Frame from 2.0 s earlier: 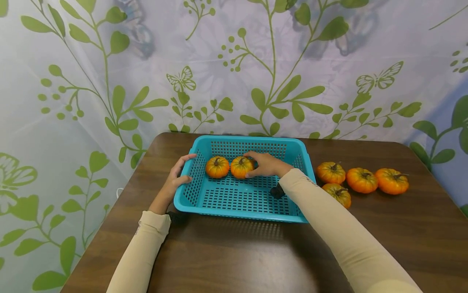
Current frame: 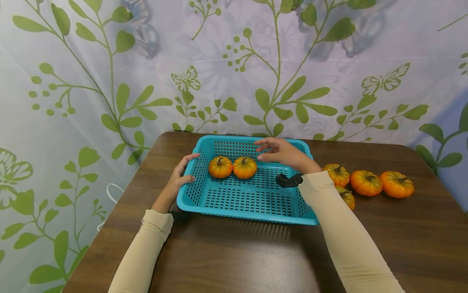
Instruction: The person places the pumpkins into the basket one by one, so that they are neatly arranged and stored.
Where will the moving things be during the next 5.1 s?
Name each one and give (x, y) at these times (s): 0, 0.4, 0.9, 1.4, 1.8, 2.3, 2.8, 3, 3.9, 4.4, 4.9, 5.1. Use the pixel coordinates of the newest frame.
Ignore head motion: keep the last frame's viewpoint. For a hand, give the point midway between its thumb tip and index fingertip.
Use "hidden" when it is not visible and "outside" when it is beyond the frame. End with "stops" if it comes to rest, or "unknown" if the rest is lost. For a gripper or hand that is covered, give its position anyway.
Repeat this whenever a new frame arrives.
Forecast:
right hand: (261, 151) (268, 150) (280, 155) (291, 161) (301, 164) (316, 167) (328, 172) (332, 175) (349, 188) (353, 193) (349, 198) (348, 198)

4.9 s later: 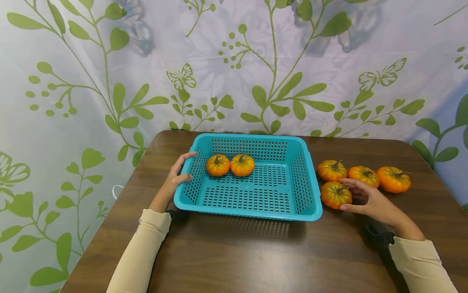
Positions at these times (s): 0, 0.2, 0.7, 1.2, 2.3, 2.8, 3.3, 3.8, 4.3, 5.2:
small orange pumpkin: (336, 195) (336, 196) (339, 194) (343, 186) (323, 164) (312, 160) (304, 156) (291, 152) (281, 150) (267, 153)
right hand: (346, 194) (345, 195) (349, 194) (353, 185) (334, 162) (322, 157) (313, 154) (301, 149) (290, 147) (275, 151)

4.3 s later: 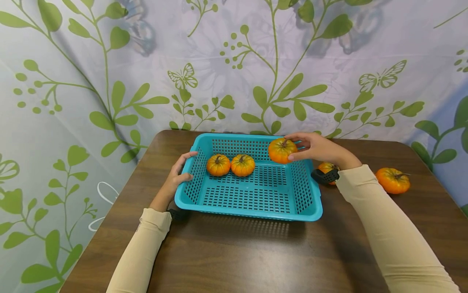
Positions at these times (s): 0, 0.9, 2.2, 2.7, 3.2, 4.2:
small orange pumpkin: (282, 151) (268, 153) (267, 164) stops
right hand: (291, 148) (276, 151) (274, 161) (273, 163) (274, 164) (273, 156)

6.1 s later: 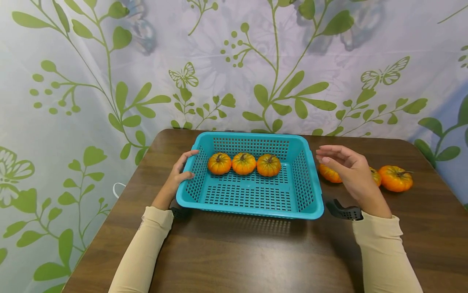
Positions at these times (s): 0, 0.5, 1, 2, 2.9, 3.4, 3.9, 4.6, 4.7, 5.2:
small orange pumpkin: (396, 178) (396, 178) (396, 178) (396, 178) (396, 178) (396, 178) (403, 174) (402, 161) (399, 160) (385, 154)
right hand: (325, 154) (352, 149) (380, 146) (426, 164) (411, 179) (408, 180) (415, 176) (412, 162) (410, 161) (396, 154)

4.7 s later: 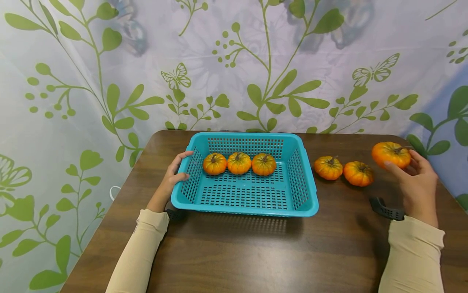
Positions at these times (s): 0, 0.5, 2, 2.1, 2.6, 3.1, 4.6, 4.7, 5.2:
small orange pumpkin: (391, 155) (377, 151) (332, 152) (330, 153) (319, 159) (305, 163) (262, 163) (258, 163) (241, 169)
right hand: (402, 156) (388, 150) (344, 152) (342, 152) (330, 158) (315, 161) (269, 159) (266, 159) (248, 165)

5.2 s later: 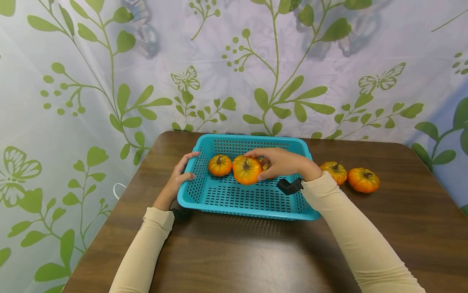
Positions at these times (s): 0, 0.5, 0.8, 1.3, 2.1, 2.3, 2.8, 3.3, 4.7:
small orange pumpkin: (247, 170) (238, 176) (236, 178) (229, 184) (222, 190) (219, 190) (215, 188) stops
right hand: (254, 167) (244, 172) (242, 174) (235, 181) (228, 186) (226, 186) (222, 184) (221, 183) (228, 165)

